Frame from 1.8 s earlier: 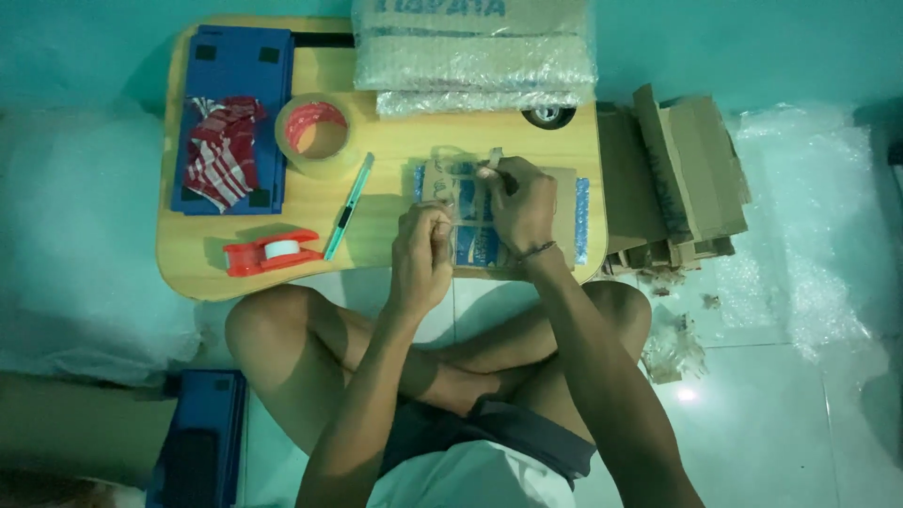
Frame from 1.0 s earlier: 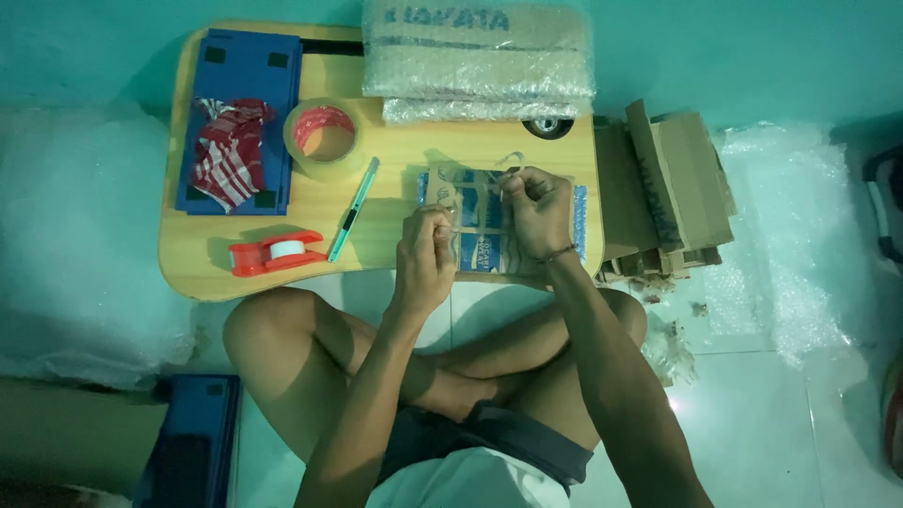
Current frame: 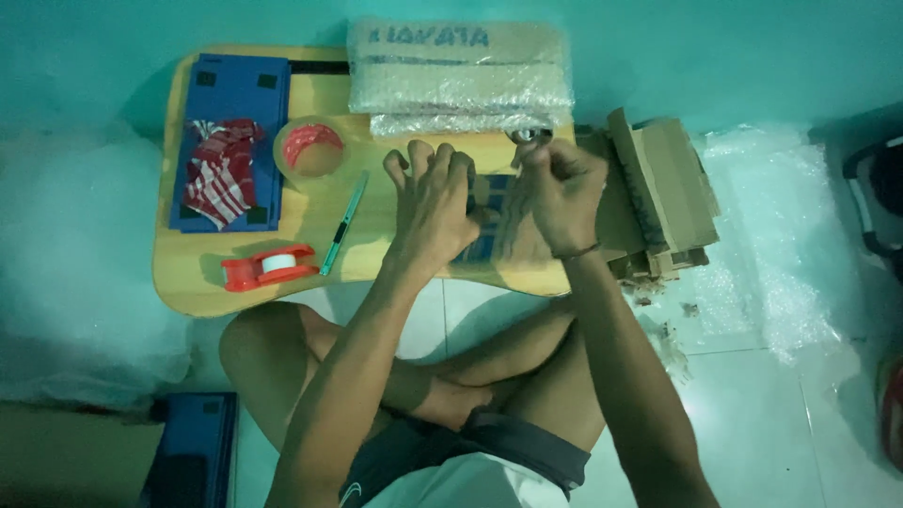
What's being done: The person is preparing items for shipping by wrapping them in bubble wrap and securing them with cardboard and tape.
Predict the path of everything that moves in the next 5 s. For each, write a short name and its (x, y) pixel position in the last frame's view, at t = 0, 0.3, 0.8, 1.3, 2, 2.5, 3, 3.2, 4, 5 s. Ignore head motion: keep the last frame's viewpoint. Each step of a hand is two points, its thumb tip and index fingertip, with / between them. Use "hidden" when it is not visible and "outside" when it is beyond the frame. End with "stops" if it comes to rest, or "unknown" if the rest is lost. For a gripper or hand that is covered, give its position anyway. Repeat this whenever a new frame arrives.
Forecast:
cardboard-wrapped package with blue print: (497, 220) (501, 195) (489, 222) (485, 219) (488, 206) stops
strip of clear tape: (518, 158) (521, 150) (622, 166) (547, 268) (532, 280) (582, 326) (584, 360) (581, 371) (573, 352) hidden
left hand: (482, 206)/(464, 177) (475, 186)/(480, 175) (445, 249)/(453, 237) (429, 249)/(446, 224) (503, 314)/(486, 263) (571, 367)/(574, 332) (557, 373)/(578, 364) (571, 378)/(588, 376) (579, 372)/(588, 357) (490, 392)/(487, 374)
right hand: (530, 146)/(521, 173) (565, 90)/(546, 118) (670, 121)/(647, 120) (525, 287)/(560, 257) (542, 283)/(525, 281) (570, 351)/(580, 328) (568, 386)/(583, 336) (577, 396)/(586, 337) (588, 360)/(572, 344) unknown

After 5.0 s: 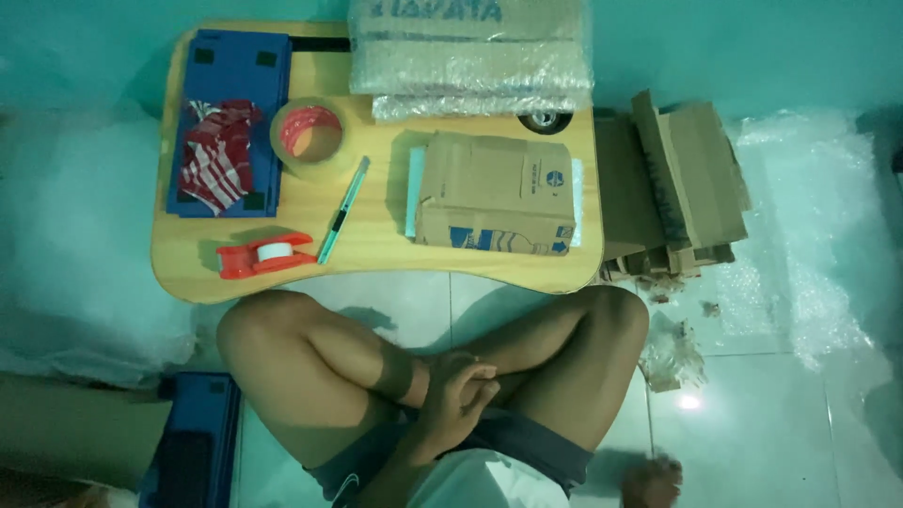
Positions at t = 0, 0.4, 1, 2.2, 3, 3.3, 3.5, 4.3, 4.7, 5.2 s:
cardboard-wrapped package with blue print: (495, 195) (495, 195) (495, 195) (495, 195) (492, 188) (492, 192) (499, 189) (486, 205) stops
left hand: (493, 385)/(492, 367) (482, 367)/(481, 344) (531, 384)/(544, 375) (426, 291)/(434, 277) (482, 192)/(476, 118) (475, 206)/(461, 145) (475, 198)/(461, 148) (458, 242)/(458, 233) (468, 247)/(445, 250) (454, 250)/(443, 235)

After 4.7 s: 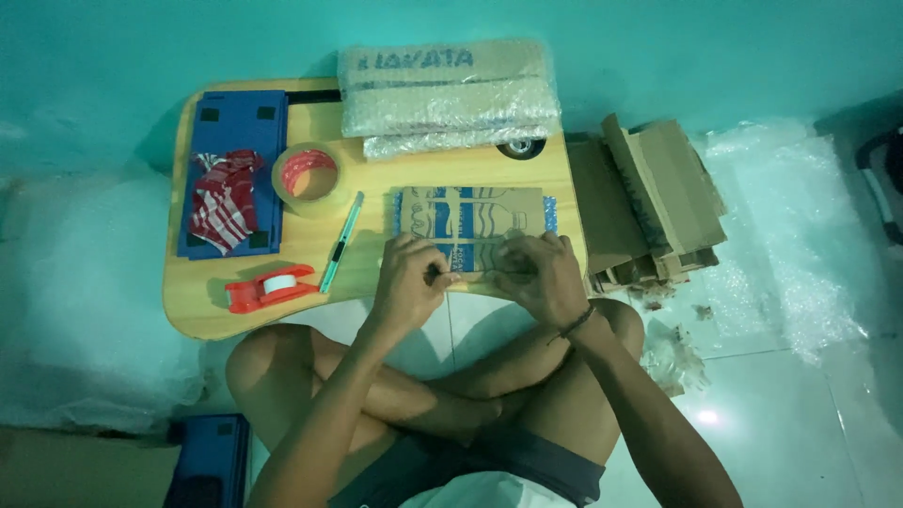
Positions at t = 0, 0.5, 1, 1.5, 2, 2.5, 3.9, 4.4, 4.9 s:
roll of clear packing tape: (309, 178) (309, 178) (309, 178) (302, 174) (438, 181) (504, 185) (504, 196) (509, 197) (513, 193)
left hand: (463, 268)/(442, 273) (451, 275)/(440, 262) (434, 251)/(433, 249) (350, 188)/(334, 186) (446, 224)/(435, 198) (499, 218)/(498, 197) (513, 220)/(516, 235) (511, 226)/(517, 235) (505, 235)/(503, 251)
right hand: (494, 282)/(506, 256) (503, 272)/(497, 238) (511, 273)/(504, 239) (499, 270)/(501, 239) (498, 272)/(501, 240) (508, 260)/(512, 233) (518, 223)/(509, 192) (519, 202)/(516, 206) (536, 204)/(522, 203)

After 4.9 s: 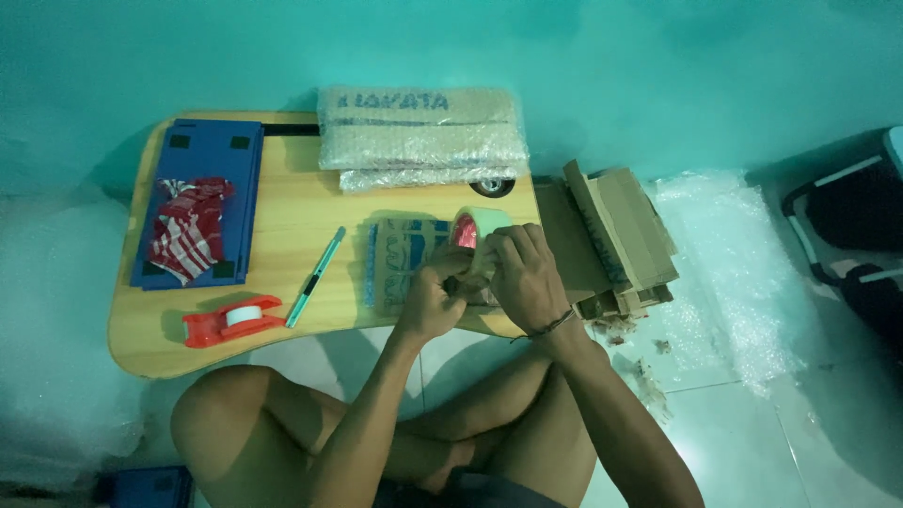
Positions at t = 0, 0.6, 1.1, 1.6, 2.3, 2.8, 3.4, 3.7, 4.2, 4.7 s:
left hand: (473, 276)/(472, 291) (468, 264)/(481, 284) (473, 271)/(475, 285) (468, 260)/(465, 274) (477, 265)/(473, 277) (480, 270)/(477, 277) (476, 264)/(472, 269) (475, 264)/(469, 275) (472, 266)/(469, 270) (472, 270)/(471, 265)
right hand: (501, 247)/(488, 246) (500, 239)/(495, 251) (509, 244)/(500, 252) (489, 253)/(497, 210) (498, 244)/(495, 242) (512, 248)/(508, 242) (541, 212)/(528, 207) (530, 226)/(532, 211) (505, 216)/(506, 216) (513, 202)/(510, 218)

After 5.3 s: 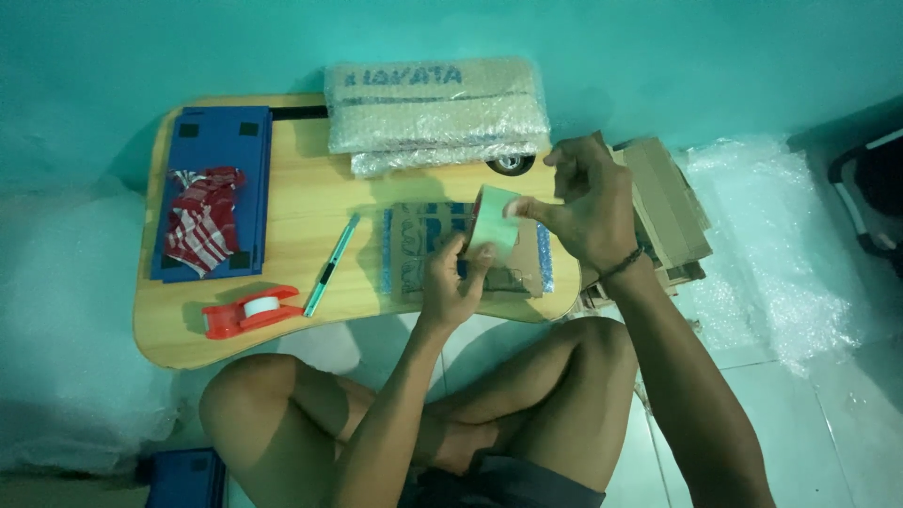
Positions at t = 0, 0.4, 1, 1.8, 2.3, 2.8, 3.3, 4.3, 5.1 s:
roll of clear packing tape: (492, 226) (496, 226) (496, 225) (494, 223) (480, 225) (484, 215) (446, 348) (436, 352) (437, 347)
left hand: (490, 246)/(488, 252) (492, 242)/(490, 253) (483, 245)/(484, 268) (499, 258)/(493, 244) (483, 242)/(480, 222) (483, 241)/(467, 212) (438, 391)/(431, 342) (443, 385)/(427, 354) (441, 368)/(426, 346)
right hand: (519, 194)/(543, 165) (493, 234)/(486, 202) (493, 231)/(492, 221) (507, 207)/(504, 204) (481, 153)/(486, 166) (507, 143)/(506, 154) (456, 270)/(457, 267) (430, 290)/(429, 279) (432, 279)/(429, 268)

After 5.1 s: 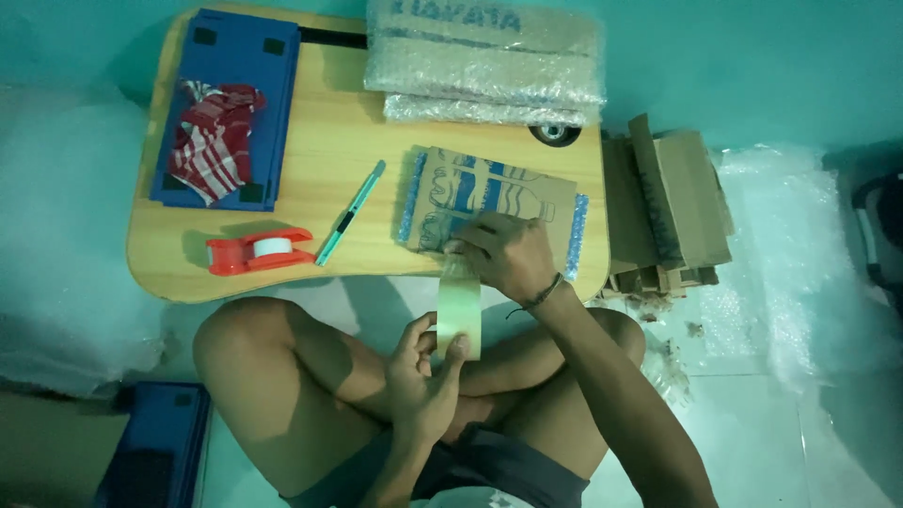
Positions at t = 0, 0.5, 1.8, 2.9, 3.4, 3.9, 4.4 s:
cardboard-wrapped package with blue print: (492, 210) (492, 210) (498, 222) (520, 275) (520, 283) stops
roll of clear packing tape: (459, 317) (458, 318) (466, 331) (482, 363) (491, 356) (494, 353) (495, 364)
left hand: (463, 341)/(446, 314) (461, 344)/(445, 317) (468, 364)/(455, 332) (476, 407)/(468, 373) (486, 401)/(482, 372) (493, 392)/(490, 361) (491, 406)/(486, 377)
right hand: (462, 245)/(462, 233) (462, 248)/(466, 232) (490, 291)/(471, 245) (537, 326)/(504, 282) (547, 346)/(509, 291) (550, 335)/(527, 267) (560, 340)/(530, 311)

